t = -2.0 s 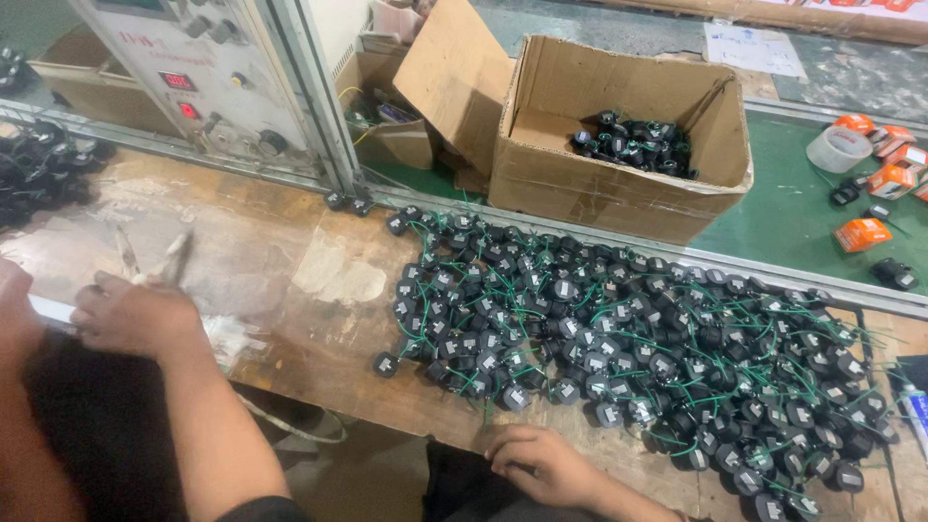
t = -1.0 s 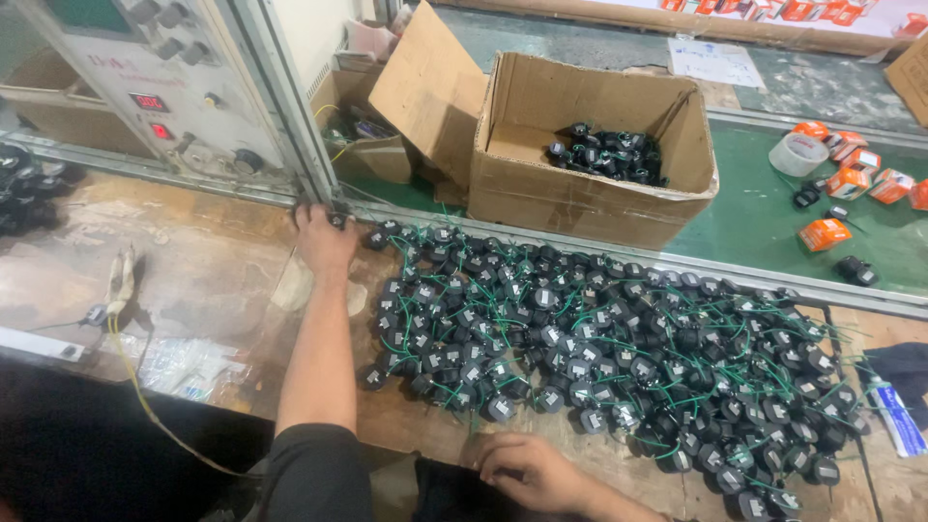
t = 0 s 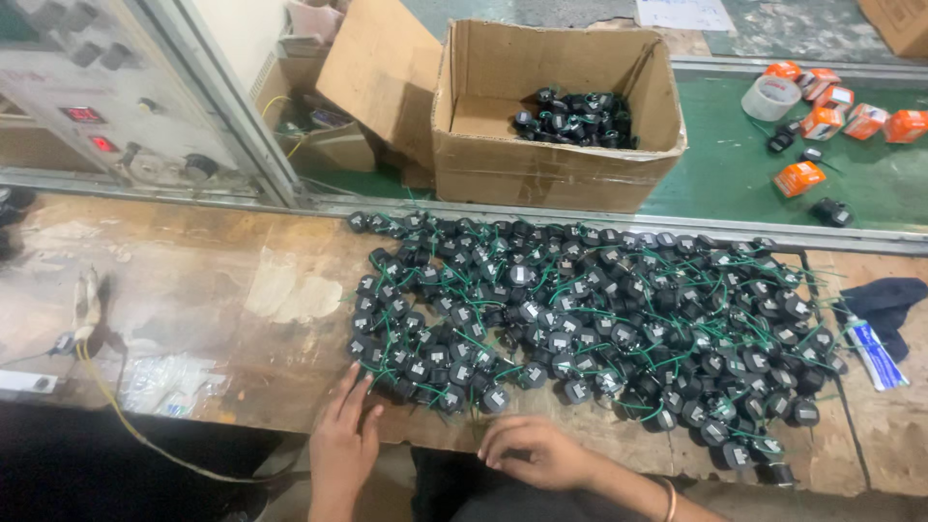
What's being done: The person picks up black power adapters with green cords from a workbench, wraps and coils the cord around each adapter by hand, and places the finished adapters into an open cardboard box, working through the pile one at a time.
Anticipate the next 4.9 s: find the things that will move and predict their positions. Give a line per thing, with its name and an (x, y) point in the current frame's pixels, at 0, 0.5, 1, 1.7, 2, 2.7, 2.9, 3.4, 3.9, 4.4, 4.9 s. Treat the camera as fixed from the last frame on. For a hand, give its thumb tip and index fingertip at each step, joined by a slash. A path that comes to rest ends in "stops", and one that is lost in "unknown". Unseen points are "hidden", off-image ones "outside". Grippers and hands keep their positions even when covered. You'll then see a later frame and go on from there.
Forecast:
black adapter with green cord: hidden (526, 421) (544, 426) (532, 445) (532, 443) hidden hidden hidden (554, 420) (547, 422) (539, 425)
black adapter with green cord: hidden hidden hidden (447, 325) (457, 331) (551, 421) (530, 427) (557, 451) (574, 438) (549, 437) (553, 435)
black adapter with green cord: hidden hidden hidden hidden hidden hidden hidden (427, 326) (462, 324) (529, 419) (539, 414)
left hand: (371, 408)/(362, 383) (518, 424)/(512, 411) (543, 432)/(530, 420) (460, 327)/(454, 314) (448, 327)/(451, 324) (540, 402)/(557, 394) (544, 423)/(524, 404) (423, 325)/(423, 300) (467, 348)/(468, 340) (508, 408)/(519, 402) (541, 412)/(534, 402)
right hand: (500, 464)/(498, 464) (519, 452)/(519, 404) (525, 447)/(527, 420) (522, 460)/(510, 449) (523, 457)/(516, 451) (532, 439)/(538, 402) (520, 450)/(525, 417) (518, 470)/(532, 451) (542, 446)/(538, 394) (517, 438)/(528, 404) (524, 436)/(532, 397)

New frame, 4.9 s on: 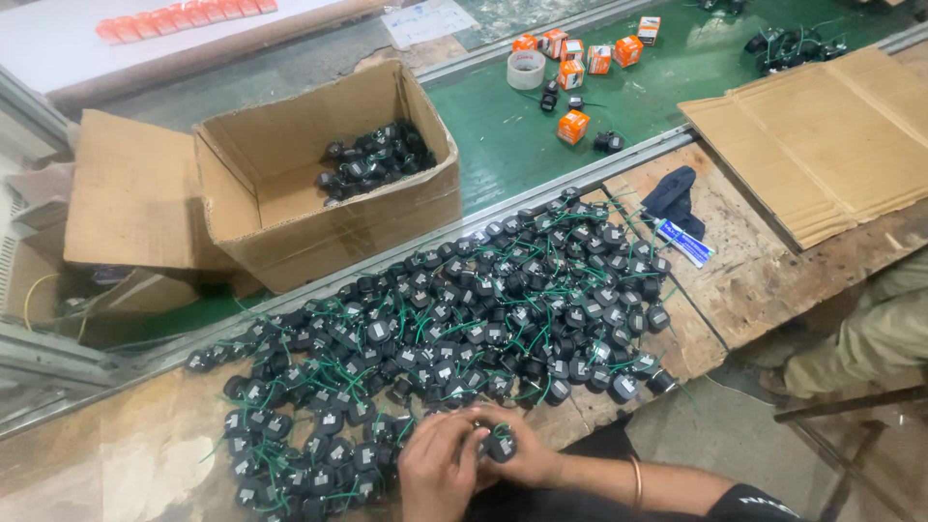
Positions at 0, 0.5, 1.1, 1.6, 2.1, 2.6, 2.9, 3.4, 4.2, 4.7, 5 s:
black adapter with green cord: (481, 446) (475, 453) hidden hidden hidden (421, 219) hidden hidden hidden hidden hidden
black adapter with green cord: (500, 445) (508, 430) (517, 420) (520, 421) (521, 404) (428, 214) hidden hidden hidden hidden hidden
black adapter with green cord: (477, 435) (485, 433) (495, 409) (499, 414) (502, 398) (412, 200) hidden hidden hidden hidden hidden
black adapter with green cord: (329, 421) (325, 421) (479, 437) (485, 445) (495, 424) (398, 205) hidden hidden hidden hidden hidden
black adapter with green cord: hidden hidden hidden hidden hidden (400, 422) (391, 415) (462, 435) (507, 439) (501, 433) (495, 429)
black adapter with green cord: hidden hidden hidden hidden hidden hidden hidden hidden (407, 380) (431, 362) (489, 407)
left hand: (476, 433)/(465, 428) (312, 410)/(311, 397) (462, 418)/(469, 407) (442, 443)/(416, 439) (400, 448)/(357, 391) (401, 438)/(399, 427) (396, 421)/(393, 413) (441, 427)/(444, 418) (432, 377)/(409, 358) (418, 387)/(419, 380) (481, 406)/(487, 396)
right hand: (475, 463)/(467, 421) (491, 456)/(466, 434) (499, 436)/(483, 395) (508, 435)/(485, 409) (516, 413)/(486, 398) (387, 229)/(393, 189) (378, 154)/(378, 143) (482, 473)/(448, 413) (492, 473)/(472, 446) (493, 459)/(472, 397) (483, 449)/(467, 421)

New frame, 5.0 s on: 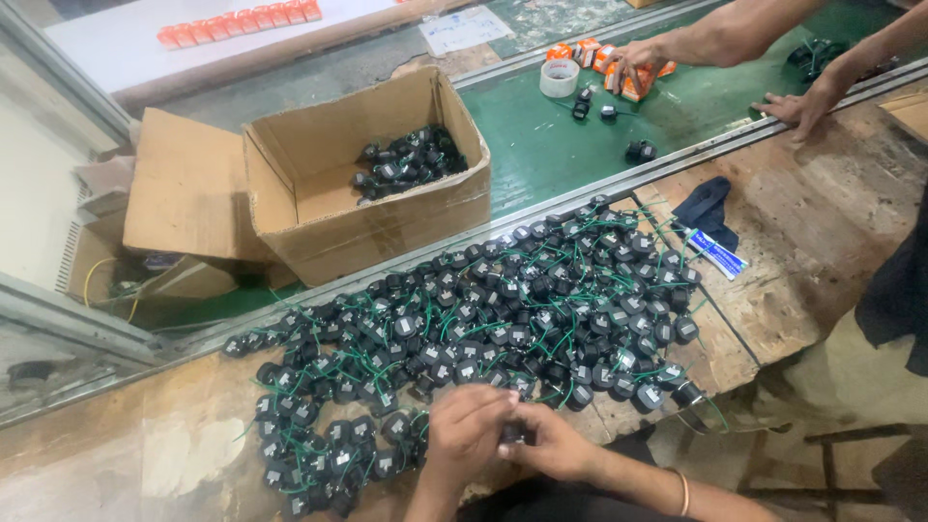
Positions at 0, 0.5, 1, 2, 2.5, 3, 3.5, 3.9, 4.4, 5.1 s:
black adapter with green cord: (509, 410) (501, 408) (510, 433) (519, 446) (526, 445) (538, 429) (539, 430) hidden hidden hidden
black adapter with green cord: hidden hidden hidden hidden (407, 374) (411, 372) (517, 422) (502, 445) (421, 151) hidden
black adapter with green cord: hidden hidden hidden hidden hidden hidden hidden hidden (450, 367) (518, 410)
left hand: (501, 408)/(507, 398) (493, 408)/(484, 413) (489, 425)/(492, 418) (424, 362)/(410, 338) (408, 385)/(399, 372) (407, 378)/(402, 365) (513, 426)/(513, 408) (498, 434)/(478, 421) (463, 377)/(458, 349) (504, 397)/(508, 386)
right hand: (500, 452)/(485, 423) (507, 422)/(505, 384) (518, 451)/(503, 420) (506, 463)/(483, 437) (511, 459)/(500, 456) (518, 443)/(508, 429) (517, 454)/(513, 425) (514, 462)/(488, 428) (413, 151)/(408, 122) (506, 447)/(493, 388)

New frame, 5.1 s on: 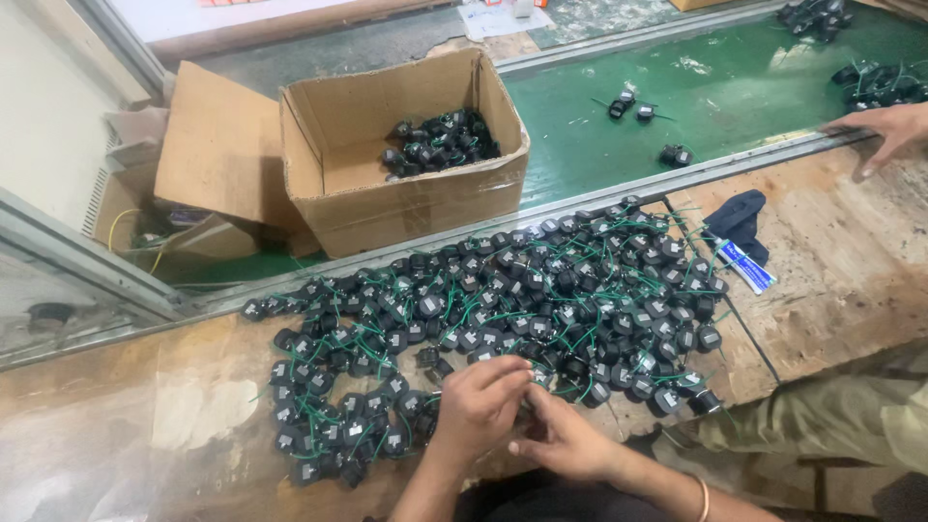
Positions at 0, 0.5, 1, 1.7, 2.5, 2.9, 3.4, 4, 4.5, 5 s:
black adapter with green cord: (528, 402) (512, 431) (462, 140) hidden hidden hidden hidden hidden hidden hidden
black adapter with green cord: hidden hidden hidden (457, 347) (510, 449) (533, 429) (523, 441) (524, 406) (531, 418) (539, 424)
black adapter with green cord: hidden hidden hidden hidden hidden (435, 326) (436, 304) (491, 364) (512, 410) (512, 426)
left hand: (516, 387)/(522, 377) (521, 417)/(492, 398) (495, 367)/(495, 350) (456, 372)/(457, 369) (521, 439)/(503, 427) (450, 329)/(433, 316) (454, 319)/(450, 312) (477, 360)/(471, 355) (510, 388)/(510, 378) (514, 407)/(492, 397)
right hand: (511, 437)/(502, 378) (506, 453)/(509, 421) (462, 156)/(459, 141) (527, 442)/(522, 372) (526, 463)/(502, 410) (520, 450)/(496, 398) (513, 456)/(494, 429) (520, 435)/(518, 351) (520, 435)/(504, 404) (513, 437)/(513, 407)

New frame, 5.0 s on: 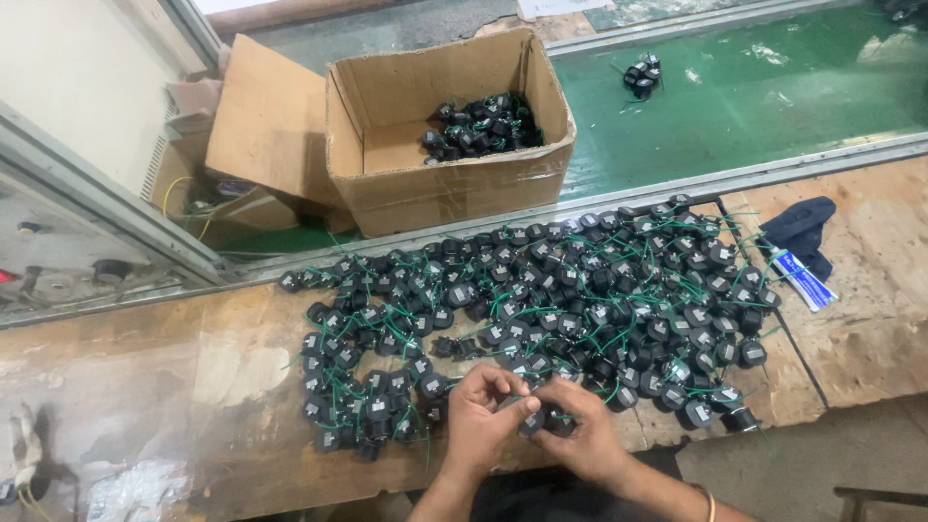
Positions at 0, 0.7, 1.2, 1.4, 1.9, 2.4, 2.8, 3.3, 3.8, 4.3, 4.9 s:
black adapter with green cord: (560, 421) (551, 443) hidden hidden hidden hidden hidden hidden hidden hidden hidden
black adapter with green cord: (532, 419) (541, 399) (532, 399) (528, 400) (516, 401) hidden hidden hidden hidden hidden hidden
black adapter with green cord: hidden (493, 379) (541, 423) (540, 398) (497, 401) (459, 137) hidden hidden hidden hidden hidden
black adapter with green cord: hidden hidden hidden hidden hidden hidden (420, 369) (524, 414) (523, 437) (529, 436) (531, 452)
black adapter with green cord: hidden hidden hidden hidden hidden hidden hidden hidden hidden (456, 421) (514, 440)
left hand: (536, 401)/(515, 389) (520, 375)/(513, 352) (530, 403)/(533, 392) (526, 410)/(521, 398) (485, 403)/(469, 392) (420, 383)/(404, 359) (428, 367)/(422, 360) (527, 396)/(528, 383) (528, 444)/(499, 427) (443, 435)/(451, 416) (512, 414)/(510, 405)
right hand: (532, 431)/(534, 401) (540, 409)/(521, 389) (517, 433)/(525, 414) (522, 410)/(530, 383) (486, 414)/(489, 387) (449, 114)/(451, 108) (539, 457)/(527, 454) (517, 436)/(512, 398) (512, 456)/(511, 433) (518, 452)/(501, 425) (507, 478)/(497, 431)

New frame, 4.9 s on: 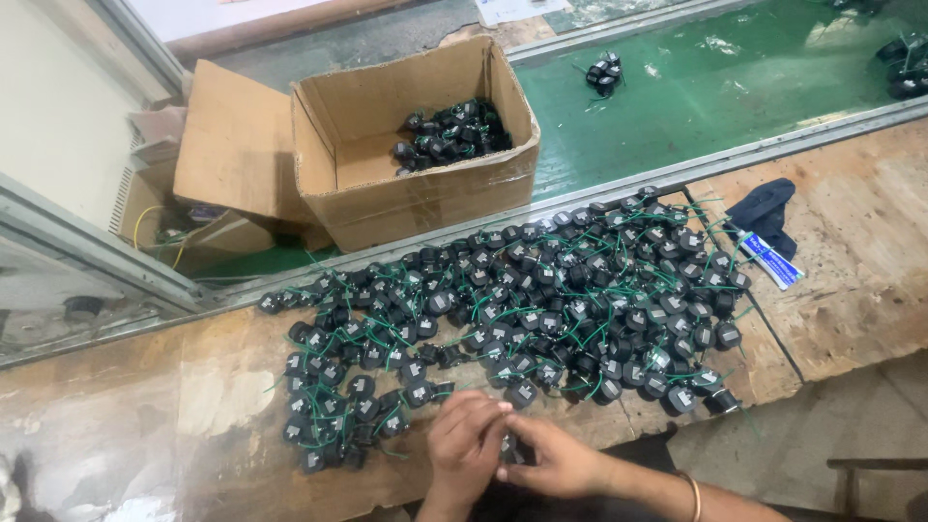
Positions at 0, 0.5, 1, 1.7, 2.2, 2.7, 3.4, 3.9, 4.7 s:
black adapter with green cord: hidden hidden (447, 423) (539, 447) (534, 438) (543, 440) (558, 416) (557, 438) (567, 424)
black adapter with green cord: (418, 393) (418, 393) (418, 393) (418, 393) (418, 393) (418, 393) (517, 413) (520, 433) (534, 415)
left hand: (503, 417)/(500, 408) (490, 440)/(467, 440) (455, 437)/(438, 408) (526, 441)/(549, 422) (521, 451)/(516, 436) (496, 427)/(475, 411) (487, 423)/(503, 404) (504, 432)/(500, 423) (443, 388)/(431, 374)
right hand: (503, 480)/(490, 435) (499, 470)/(496, 442) (514, 459)/(491, 441) (530, 474)/(524, 413) (518, 472)/(517, 436) (521, 468)/(530, 436) (541, 436)/(519, 397) (520, 470)/(517, 431) (539, 438)/(525, 405)

